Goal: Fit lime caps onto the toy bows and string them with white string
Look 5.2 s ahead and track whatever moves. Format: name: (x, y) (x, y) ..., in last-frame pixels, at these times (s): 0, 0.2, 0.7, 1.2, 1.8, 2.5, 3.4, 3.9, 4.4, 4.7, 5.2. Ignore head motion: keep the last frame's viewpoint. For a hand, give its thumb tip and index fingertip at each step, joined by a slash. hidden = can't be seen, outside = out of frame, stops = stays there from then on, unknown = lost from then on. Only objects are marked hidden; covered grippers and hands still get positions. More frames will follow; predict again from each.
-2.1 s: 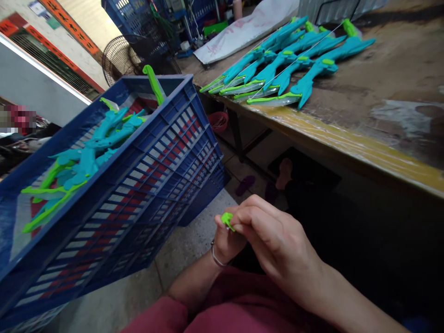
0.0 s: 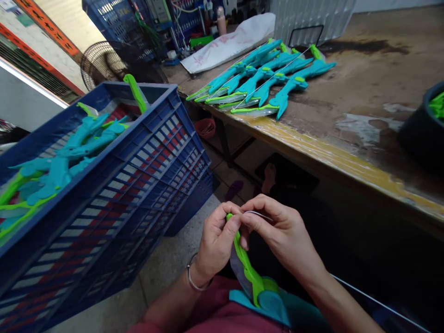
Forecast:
white string: (340, 280) (382, 301) (374, 296) (356, 285) (329, 275) (330, 274) (327, 272) (328, 272) (328, 270) (330, 272) (337, 277)
right hand: (242, 212)/(242, 214) (255, 216)/(241, 221) (243, 218)/(239, 225) (240, 219)/(244, 229) (242, 216)/(245, 223) (247, 218)/(241, 218) (250, 215)/(247, 221) (250, 220)/(246, 225) (257, 218)/(254, 222) (273, 215)/(270, 219) (253, 222)/(249, 228)

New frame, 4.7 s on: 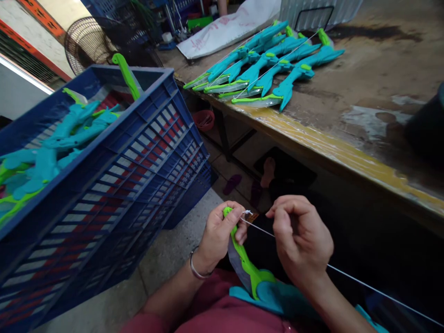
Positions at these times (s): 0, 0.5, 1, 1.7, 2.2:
teal and lime toy bow: (276, 298) (278, 298) (278, 300) (263, 286) (239, 232)
white string: (336, 270) (343, 276) (350, 283) (353, 281) (291, 233)
left hand: (243, 208)/(243, 217) (244, 208)/(245, 217) (247, 210)/(247, 219) (252, 206)/(255, 218) (206, 180)/(223, 202)
right hand: (276, 211)/(273, 216) (255, 218)/(251, 224) (256, 229)/(256, 228) (264, 229)/(262, 242) (240, 257)/(234, 232)

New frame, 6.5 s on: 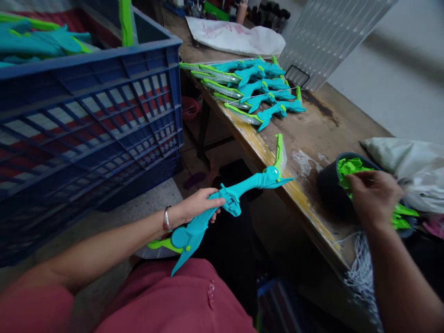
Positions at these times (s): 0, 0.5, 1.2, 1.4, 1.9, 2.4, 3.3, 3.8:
teal and lime toy bow: (228, 198) (221, 204) (224, 204) (224, 204) (225, 202) (228, 202) (236, 203) (235, 199)
left hand: (229, 202)/(224, 202) (229, 201)/(225, 205) (230, 205)/(226, 208) (230, 206)/(225, 208) (230, 205)/(226, 208) (234, 202)/(226, 207) (240, 205)/(230, 209) (242, 203)/(231, 205)

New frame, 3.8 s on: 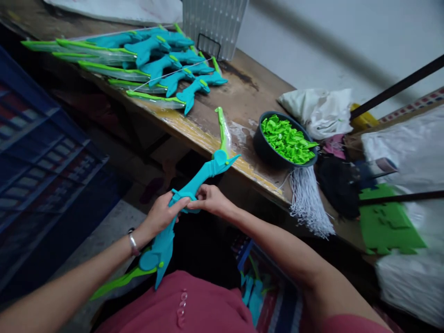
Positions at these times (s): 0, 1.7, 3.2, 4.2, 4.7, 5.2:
teal and lime toy bow: (182, 197) (177, 215) (175, 219) (166, 233) (179, 246) (185, 265)
lime plastic cap: hidden hidden (182, 209) (165, 227) (183, 251) (185, 267)
left hand: (190, 198)/(182, 204) (179, 226)/(186, 223) (188, 209)/(175, 220) (160, 244)/(173, 225) (171, 265)/(182, 228) (169, 273)/(178, 257)

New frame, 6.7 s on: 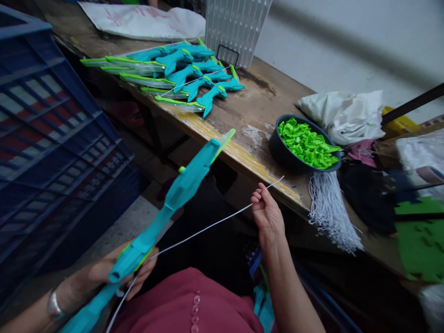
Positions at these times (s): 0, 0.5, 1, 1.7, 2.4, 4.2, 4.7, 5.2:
teal and lime toy bow: (135, 254) (105, 255) (23, 255) (41, 255) (42, 249) (172, 276) (164, 274) (152, 264)
lime plastic cap: (125, 250) (96, 256) (18, 273) (35, 277) (38, 271) hidden hidden hidden
white string: (208, 228) (243, 228) (261, 252) (225, 189) (224, 191) (180, 204) (96, 226) (86, 222)
right hand: (260, 185)/(260, 185) (281, 195)/(279, 192) (262, 206)/(261, 198) (232, 193)/(228, 195) (225, 192)/(225, 189) (194, 199)/(189, 200) (124, 211)/(102, 222) (112, 210)/(94, 221)

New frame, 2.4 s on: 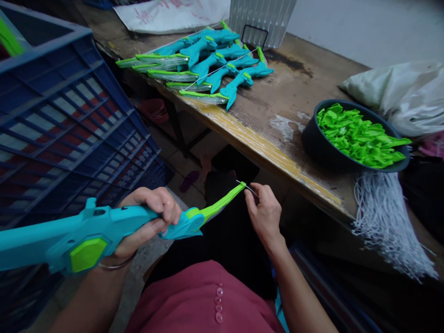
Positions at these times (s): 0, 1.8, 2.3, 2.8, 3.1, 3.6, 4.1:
teal and lime toy bow: (90, 236) (198, 275) (190, 271) (179, 260) (132, 224) (158, 249) (187, 276)
white string: (248, 189) (205, 202) (131, 219) (122, 214) (117, 223) (220, 231) (137, 202)
left hand: (169, 222)/(161, 212) (98, 198)/(152, 214) (78, 227)/(145, 241) (84, 219)/(149, 237) (84, 218)/(148, 232) unknown
right hand: (249, 190)/(249, 186) (220, 199)/(215, 199) (154, 207)/(136, 217) (143, 204)/(129, 214) (139, 213)/(124, 221) (134, 208)/(137, 211) (156, 180)/(143, 184)

